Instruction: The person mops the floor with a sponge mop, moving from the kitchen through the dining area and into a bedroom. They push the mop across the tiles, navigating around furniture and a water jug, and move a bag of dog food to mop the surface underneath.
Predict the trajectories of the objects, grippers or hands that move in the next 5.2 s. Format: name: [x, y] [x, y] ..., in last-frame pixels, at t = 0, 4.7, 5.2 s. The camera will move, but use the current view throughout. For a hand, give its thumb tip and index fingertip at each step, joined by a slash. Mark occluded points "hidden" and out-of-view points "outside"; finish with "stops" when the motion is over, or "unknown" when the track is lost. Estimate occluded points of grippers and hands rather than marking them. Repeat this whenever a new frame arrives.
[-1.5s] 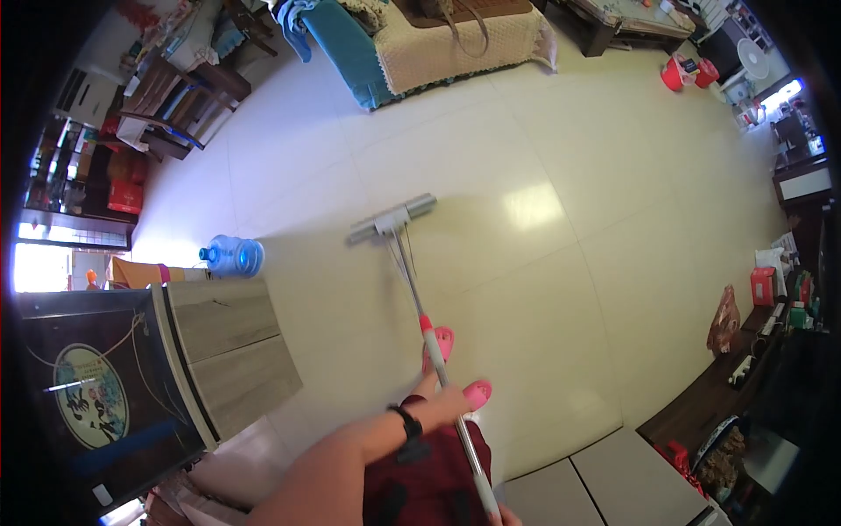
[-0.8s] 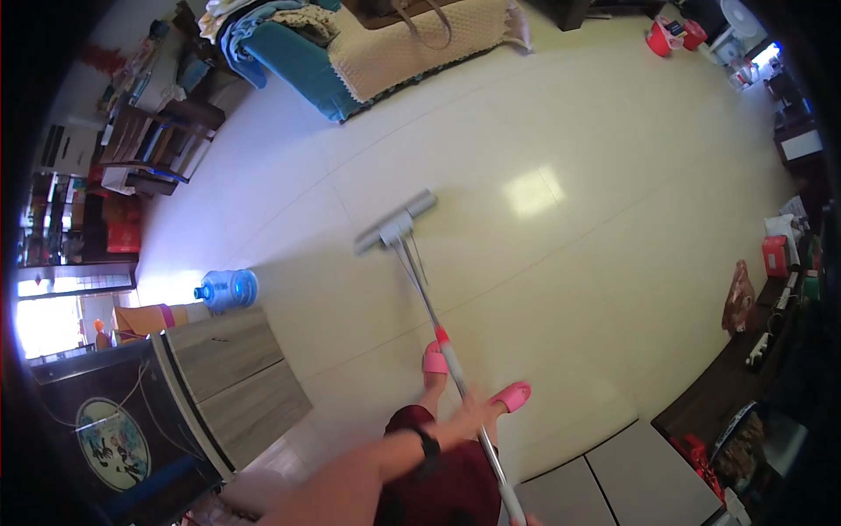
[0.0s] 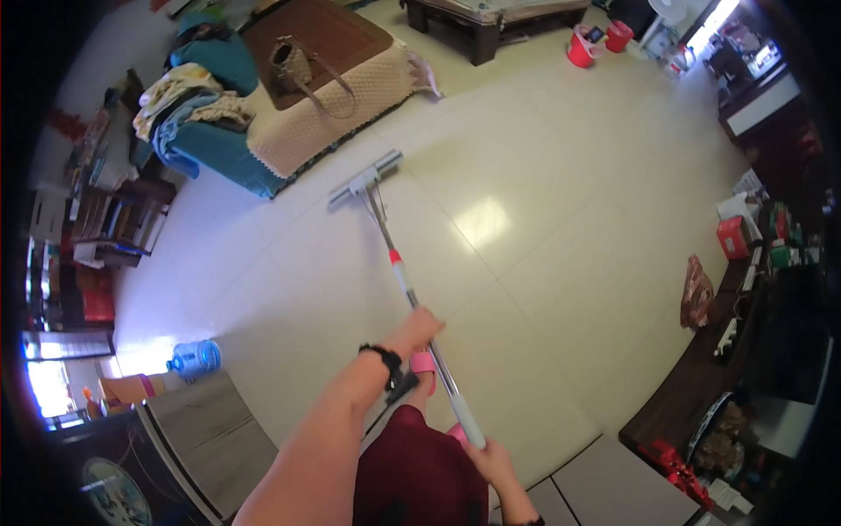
sponge mop with metal handle: [394, 258] outside [361, 524]
left hand: [432, 334]/[433, 331] outside outside
right hand: [465, 446]/[478, 446] outside outside

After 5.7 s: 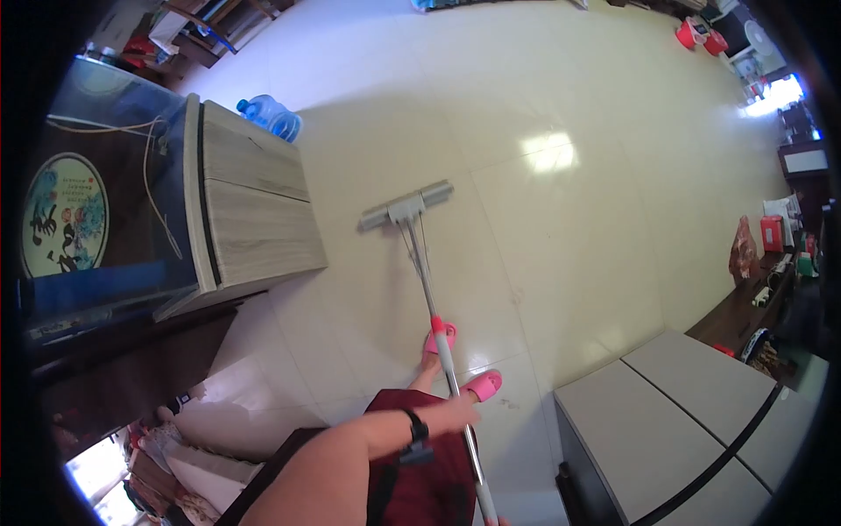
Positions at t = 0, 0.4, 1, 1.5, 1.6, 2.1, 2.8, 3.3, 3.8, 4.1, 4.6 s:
sponge mop with metal handle: [438, 325] [367, 192] [387, 244] [403, 283] [396, 250] [437, 367] [375, 181] [372, 179] [428, 400] [419, 473] [274, 460]
left hand: [463, 422]/[461, 420] [396, 261]/[397, 257] unknown
right hand: [492, 524]/[492, 519] [424, 373]/[425, 376] unknown

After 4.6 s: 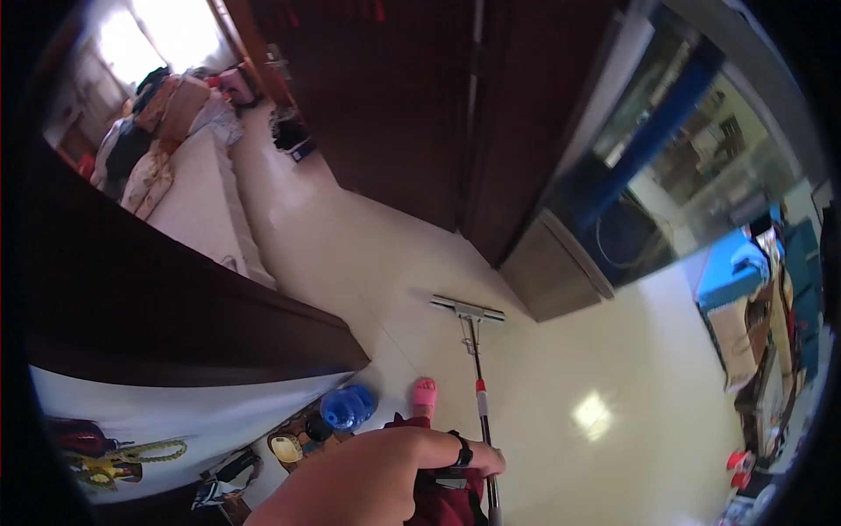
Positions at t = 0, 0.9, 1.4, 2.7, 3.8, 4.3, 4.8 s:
sponge mop with metal handle: [481, 385] [324, 208] [268, 165] [219, 103] [232, 91] [241, 114] [241, 136]
left hand: [478, 482]/[486, 475] [403, 259]/[401, 249] [326, 178]/[325, 170] [247, 110]/[248, 106] [243, 104]/[243, 102] [247, 131]/[252, 128] [246, 146]/[247, 146]

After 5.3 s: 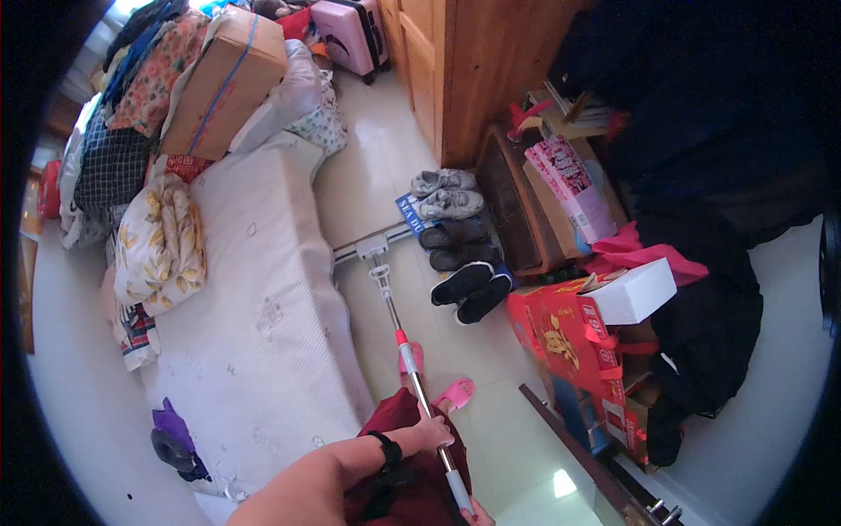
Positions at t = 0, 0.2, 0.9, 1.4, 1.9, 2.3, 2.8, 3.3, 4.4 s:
sponge mop with metal handle: [401, 337] [407, 323] [378, 223] [436, 386] [462, 434] [430, 372] [502, 476] [504, 497] hidden
left hand: [434, 450]/[441, 443] [438, 439]/[442, 432] [405, 312]/[408, 311] [475, 470]/[479, 465] [491, 511]/[497, 503] [467, 434]/[470, 428] [533, 521]/[534, 515] outside unknown
right hand: [467, 511]/[472, 499] [462, 505]/[469, 494] [419, 379]/[428, 362] [500, 523]/[503, 516] outside [496, 497]/[501, 481] outside outside unknown

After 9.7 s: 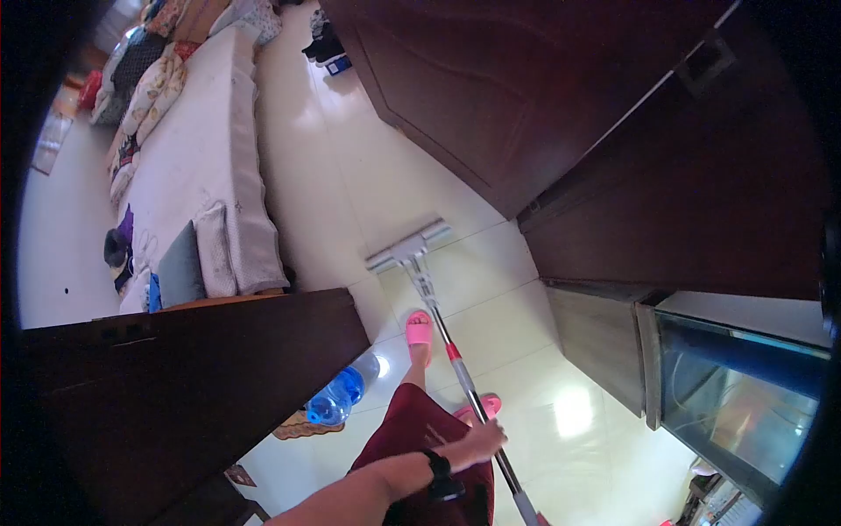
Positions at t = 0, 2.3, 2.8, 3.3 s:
sponge mop with metal handle: [452, 351] [539, 397] [502, 402] [461, 404]
left hand: [491, 445]/[494, 442] [529, 464]/[529, 463] unknown
right hand: outside/[541, 514] outside unknown

